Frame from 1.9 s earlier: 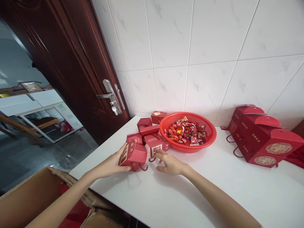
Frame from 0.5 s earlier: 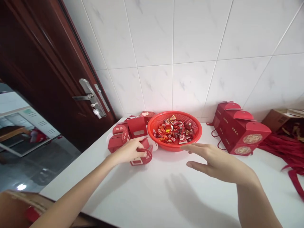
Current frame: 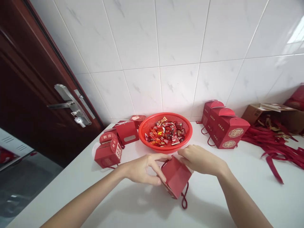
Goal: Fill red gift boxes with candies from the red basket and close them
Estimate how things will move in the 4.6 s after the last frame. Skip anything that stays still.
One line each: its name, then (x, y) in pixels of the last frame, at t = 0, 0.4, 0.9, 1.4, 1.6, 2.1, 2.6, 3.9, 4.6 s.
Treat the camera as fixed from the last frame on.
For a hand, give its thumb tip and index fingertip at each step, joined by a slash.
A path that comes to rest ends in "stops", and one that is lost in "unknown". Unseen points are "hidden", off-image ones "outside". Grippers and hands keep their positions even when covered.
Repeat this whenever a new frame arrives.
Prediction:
red gift box with cord handles: (175, 177) (181, 177) (180, 178) (170, 173) (169, 172) (168, 174) (163, 177) (158, 172) (158, 172)
left hand: (165, 186)/(169, 184) (174, 179)/(178, 175) (182, 187)/(185, 166) (162, 175)/(166, 166) (159, 177)/(171, 158) (155, 191)/(163, 156) (144, 190)/(149, 167) (158, 148)/(162, 141) (162, 137)/(167, 123)
right hand: (181, 157)/(185, 166) (181, 154)/(184, 160) (175, 153)/(182, 157) (172, 168)/(171, 176) (168, 174)/(172, 176) (179, 182)/(184, 167) (172, 192)/(176, 169) (187, 151)/(187, 147) (164, 132)/(166, 127)

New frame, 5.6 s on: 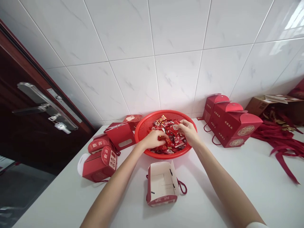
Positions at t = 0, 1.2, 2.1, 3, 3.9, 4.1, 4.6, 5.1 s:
handful of wrapped candies: (176, 127) (182, 123) (182, 124) (183, 123) (181, 123) stops
left hand: (164, 142)/(168, 139) (171, 142)/(176, 141) (176, 143)/(177, 137) (170, 127)/(170, 128) (175, 124)/(171, 122) (173, 126)/(171, 125) (175, 124)/(174, 120) (175, 125)/(174, 120)
right hand: (174, 125)/(180, 126) (179, 120)/(183, 124) (180, 120)/(184, 122) (181, 119)/(184, 122) (178, 119)/(181, 121) (177, 120)/(181, 121) (176, 122)/(180, 122) (176, 120)/(177, 121)

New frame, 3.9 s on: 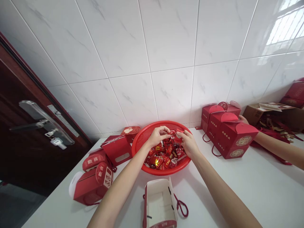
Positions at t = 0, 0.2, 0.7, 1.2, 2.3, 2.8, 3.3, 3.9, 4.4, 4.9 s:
left hand: (173, 136)/(169, 134) (171, 138)/(170, 137) (173, 136)/(172, 132) (173, 137)/(172, 131) (169, 160)/(168, 153) (166, 143)/(168, 143) (165, 142)/(170, 138) (165, 138)/(170, 137) (162, 136)/(170, 137) (162, 139)/(170, 137)

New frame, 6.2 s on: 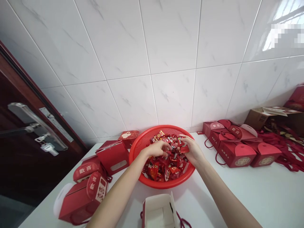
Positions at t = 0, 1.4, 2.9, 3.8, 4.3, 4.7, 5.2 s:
red gift box with cord handles: (159, 212) (159, 212) (159, 212) (159, 212) (162, 218) (172, 218) (173, 217)
handful of wrapped candies: (183, 145) (183, 146) (185, 141) (197, 142) (172, 180) (171, 186) outside
red-orange wrapped candy: hidden hidden (170, 168) (166, 213) outside outside hidden
left hand: (165, 160)/(171, 154) (174, 161)/(174, 158) (171, 170)/(172, 169) (156, 187)/(167, 187) (150, 216)/(157, 204) (147, 223)/(159, 211) (147, 221)/(166, 195)
right hand: (179, 139)/(179, 135) (179, 140)/(180, 136) (182, 137)/(184, 135) (203, 138)/(203, 131) (173, 186)/(170, 171) (164, 202)/(162, 193) (163, 190)/(163, 195)

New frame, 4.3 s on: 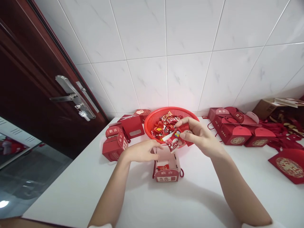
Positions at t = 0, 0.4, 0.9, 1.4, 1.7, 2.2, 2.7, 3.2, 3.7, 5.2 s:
red gift box with cord handles: (166, 165) (172, 166) (172, 165) (174, 165) (173, 166) (171, 168) (170, 169) (166, 170) (170, 171) (184, 174)
handful of wrapped candies: (177, 136) (175, 143) (172, 166) (172, 166) (172, 166) (172, 166) hidden hidden hidden hidden
left hand: (160, 157)/(164, 154) (158, 160)/(165, 157) (158, 160)/(170, 150) (163, 161)/(173, 150) (169, 161)/(176, 150) (172, 160)/(178, 153) (174, 161)/(170, 161) (170, 160)/(169, 154) (168, 172)/(169, 166) (195, 180)/(200, 150)
right hand: (179, 133)/(177, 128) (171, 146)/(170, 142) (171, 141)/(171, 143) (181, 147)/(180, 148) (181, 170)/(182, 167) (178, 180)/(175, 175) (176, 181)/(173, 176) (173, 178)/(171, 169) (183, 166)/(179, 163) (191, 157)/(187, 157)

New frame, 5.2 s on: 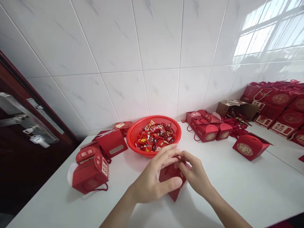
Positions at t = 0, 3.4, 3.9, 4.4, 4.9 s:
red gift box with cord handles: (89, 174) (89, 174) (89, 174) (89, 174) (122, 186)
red gift box with cord handles: (173, 179) (196, 108) (194, 112) stops
right hand: (177, 161)/(174, 162) (190, 108)/(193, 102) unknown

